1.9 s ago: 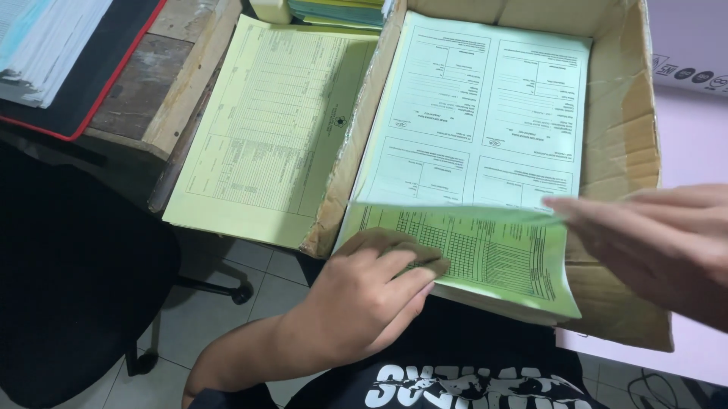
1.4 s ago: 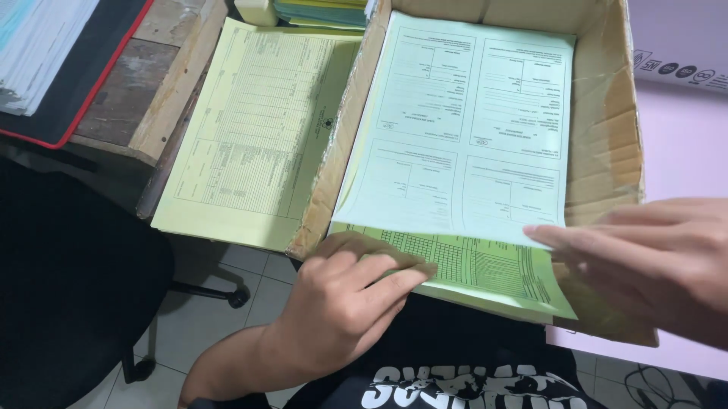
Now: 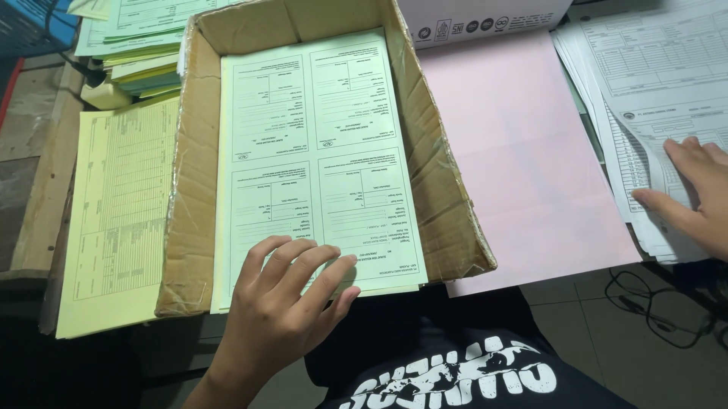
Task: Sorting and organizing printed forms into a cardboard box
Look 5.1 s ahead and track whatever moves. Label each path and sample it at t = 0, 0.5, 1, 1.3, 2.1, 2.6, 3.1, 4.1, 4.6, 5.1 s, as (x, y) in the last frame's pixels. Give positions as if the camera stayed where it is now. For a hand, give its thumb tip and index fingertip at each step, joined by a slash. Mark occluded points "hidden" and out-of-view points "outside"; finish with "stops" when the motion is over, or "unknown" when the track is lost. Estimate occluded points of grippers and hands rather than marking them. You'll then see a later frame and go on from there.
white printed form: (677, 108) (645, 124) (604, 145) (418, 124) (329, 193) (317, 167) stops
left hand: (356, 280)/(349, 263) (348, 285)/(338, 265) (349, 287)/(329, 268) (327, 295)/(322, 261) (250, 271)/(249, 259) (177, 315)/(131, 274) (187, 287)/(145, 235) (145, 267)/(126, 232) (100, 271)/(112, 244) (99, 283)/(110, 262)

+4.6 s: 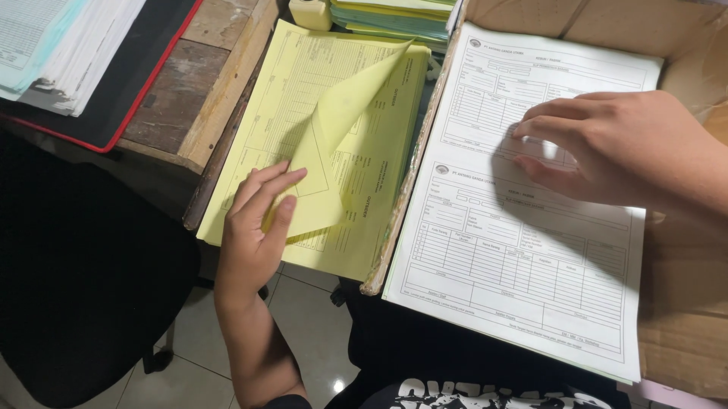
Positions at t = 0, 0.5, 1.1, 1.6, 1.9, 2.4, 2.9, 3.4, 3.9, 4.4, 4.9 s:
yellow printed form: (324, 142) (322, 141) (324, 140) (329, 137) (331, 139) (335, 135) (333, 140) (331, 139) (332, 135) (331, 133) (337, 123)
left hand: (289, 198)/(303, 173) (280, 207)/(287, 188) (283, 202)/(285, 204) (282, 200)/(284, 208) (296, 219)/(298, 208) (307, 209)/(296, 208) (325, 216)/(316, 216) (323, 214)/(318, 204) (320, 209)/(308, 210) (298, 196)/(305, 187) (267, 199)/(261, 196)
right hand: (524, 164)/(520, 139) (523, 165)/(519, 138) (525, 162)/(521, 142) (533, 165)/(521, 137) (551, 181)/(532, 139) outside (680, 180)/(682, 179) (673, 184)/(675, 184) (676, 183)/(678, 181) stops

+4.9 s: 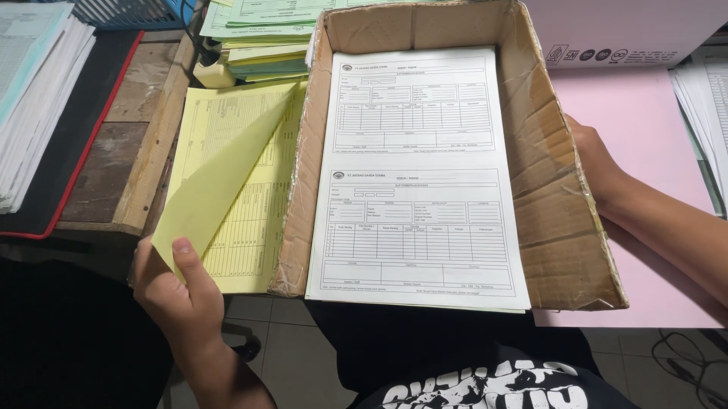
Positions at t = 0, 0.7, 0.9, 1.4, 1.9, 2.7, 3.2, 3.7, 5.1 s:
yellow printed form: (233, 165) (370, 168) (429, 187) (427, 180) (412, 172) (412, 173) (416, 172) (420, 170) (424, 171)
left hand: (175, 242)/(176, 242) (428, 264)/(445, 264) (479, 289)/(495, 275) (487, 316)/(495, 274) (478, 319)/(478, 259) (462, 306)/(471, 261) (438, 296)/(463, 259) (440, 294)/(466, 261) (453, 305)/(469, 269)
right hand: (534, 143)/(537, 140) (536, 143)/(538, 138) (537, 143)/(539, 138) (535, 144)/(537, 137) (532, 147)/(534, 137) (535, 150)/(536, 138) (537, 148)/(537, 133) (539, 150)/(539, 132) (538, 159)/(537, 129)

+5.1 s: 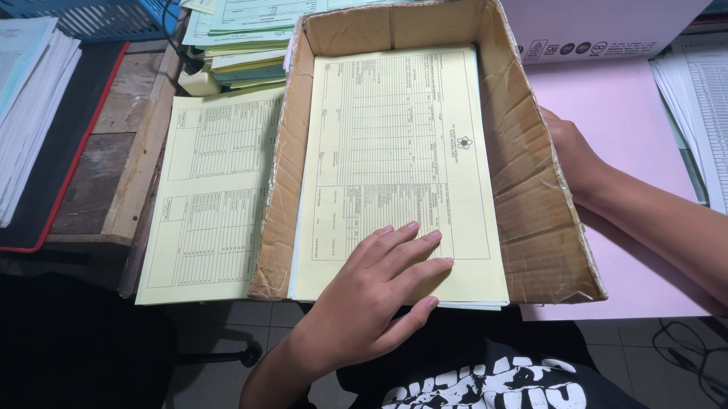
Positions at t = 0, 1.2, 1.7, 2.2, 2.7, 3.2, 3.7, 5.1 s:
left hand: (433, 301)/(449, 263) (392, 331)/(403, 313) (321, 298)/(262, 285) (315, 302)/(258, 237) (316, 293)/(310, 266) (300, 267)/(302, 262) (302, 267)/(303, 262) (355, 318)/(272, 297)
right hand: (517, 152)/(516, 122) (549, 132)/(555, 123) (480, 348)/(463, 275) (485, 314)/(440, 255) (487, 278)/(493, 263) (477, 298)/(467, 265) (484, 278)/(478, 261) (592, 243)/(592, 228)

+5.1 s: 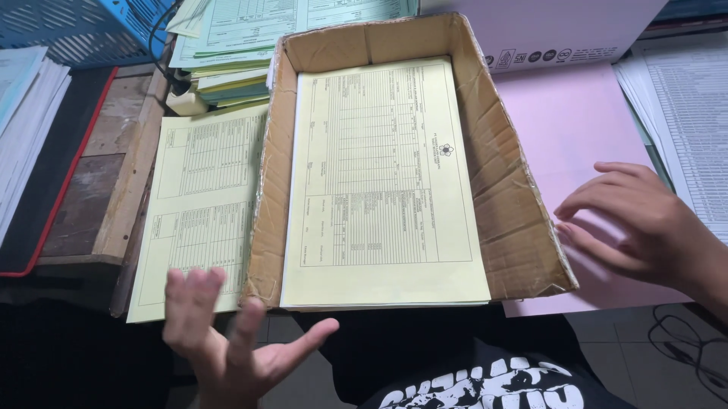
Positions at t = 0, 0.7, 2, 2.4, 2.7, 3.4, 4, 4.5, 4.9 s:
left hand: (339, 320)/(253, 300) (407, 304)/(406, 250) (409, 306)/(409, 252) (409, 304)/(410, 252) (409, 303)/(410, 251) (396, 287)/(408, 252) (383, 275)/(403, 243) stops
right hand: (562, 236)/(561, 222) (555, 217)/(553, 208) (554, 213)/(551, 207) (555, 213)/(552, 208) (553, 212)/(551, 206) (552, 215)/(548, 203) (550, 219)/(551, 179) (551, 216)/(562, 161) (550, 220)/(550, 188)

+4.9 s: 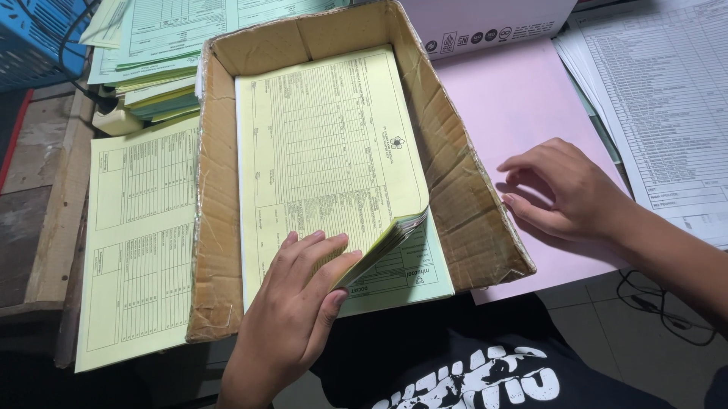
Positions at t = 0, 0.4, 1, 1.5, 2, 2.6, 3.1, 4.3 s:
left hand: (338, 291)/(358, 254) (339, 291)/(358, 254) (340, 292)/(357, 253) (341, 293)/(358, 254) (378, 324)/(355, 260) (99, 384)/(123, 294) (199, 303)/(151, 255) (195, 298)/(152, 260)
right hand: (506, 205)/(502, 172) (508, 199)/(502, 189) (510, 200)/(525, 150) (507, 201)/(509, 156) (512, 201)/(503, 186) (502, 137)/(498, 117) (380, 349)/(281, 262) (335, 289)/(353, 271)

